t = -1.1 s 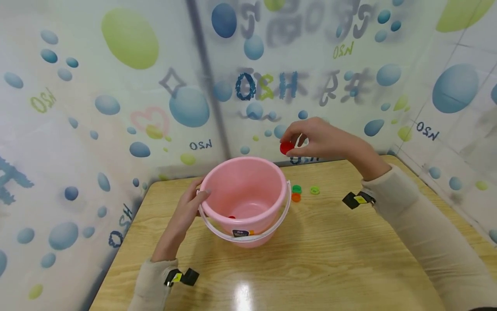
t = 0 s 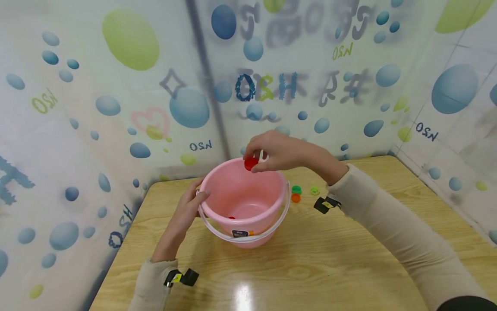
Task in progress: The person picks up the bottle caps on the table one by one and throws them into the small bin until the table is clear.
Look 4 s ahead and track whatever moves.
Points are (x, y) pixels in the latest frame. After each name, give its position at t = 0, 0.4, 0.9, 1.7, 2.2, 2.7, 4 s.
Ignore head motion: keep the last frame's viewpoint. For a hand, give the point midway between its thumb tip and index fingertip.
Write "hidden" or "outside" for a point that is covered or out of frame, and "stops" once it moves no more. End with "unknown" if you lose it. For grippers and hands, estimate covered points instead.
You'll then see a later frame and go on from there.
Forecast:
red bottle cap: (251, 163) (246, 163) (240, 166) hidden hidden hidden hidden
right hand: (244, 167) (238, 169) (234, 171) (236, 172) (259, 167) (290, 162) (311, 178)

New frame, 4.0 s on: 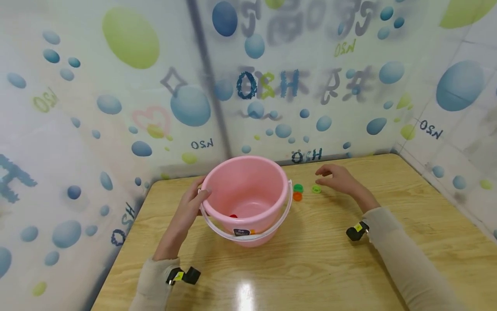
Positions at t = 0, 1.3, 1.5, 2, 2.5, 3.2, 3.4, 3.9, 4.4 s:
lime green bottle cap: (316, 188) (315, 187) (316, 187) (316, 187) (316, 188) (318, 184) (319, 182) (319, 178) (316, 174)
right hand: (312, 177) (309, 187) (309, 188) (310, 189) (310, 189) (313, 186) (313, 184) (314, 179) (312, 176)

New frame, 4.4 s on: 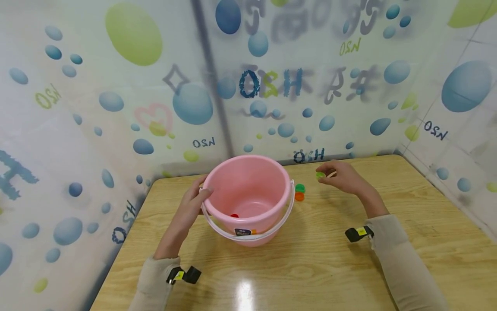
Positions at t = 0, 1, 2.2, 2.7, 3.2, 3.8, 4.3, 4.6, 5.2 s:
lime green bottle cap: (320, 175) (316, 170) (294, 167) (276, 157) (253, 160) (245, 164) stops
right hand: (314, 176) (309, 172) (287, 169) (268, 161) (247, 166) (239, 170) stops

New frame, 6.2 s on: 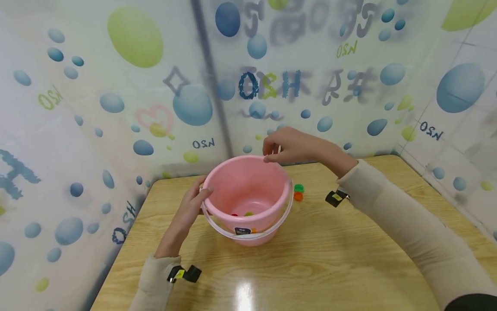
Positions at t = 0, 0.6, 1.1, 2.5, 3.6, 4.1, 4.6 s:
dark green bottle cap: (299, 188) (299, 188) (299, 188) (298, 188) (304, 188) (304, 187) (303, 179)
right hand: (262, 162) (293, 165) (297, 174) (296, 186) (298, 191) (297, 188) (297, 180)

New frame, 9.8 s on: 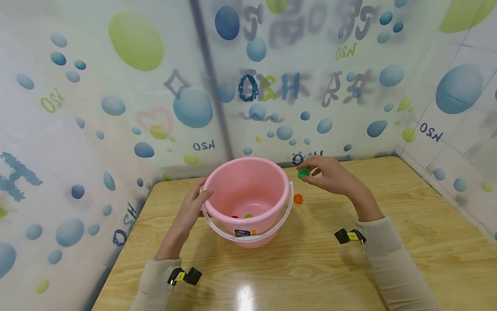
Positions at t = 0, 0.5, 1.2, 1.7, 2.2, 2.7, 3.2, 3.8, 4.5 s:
dark green bottle cap: (303, 174) (303, 173) (301, 169) (293, 163) (269, 171) (253, 172) (251, 174) stops
right hand: (296, 176) (296, 175) (293, 171) (285, 167) (261, 175) (246, 177) (244, 179) (242, 176) (240, 177)

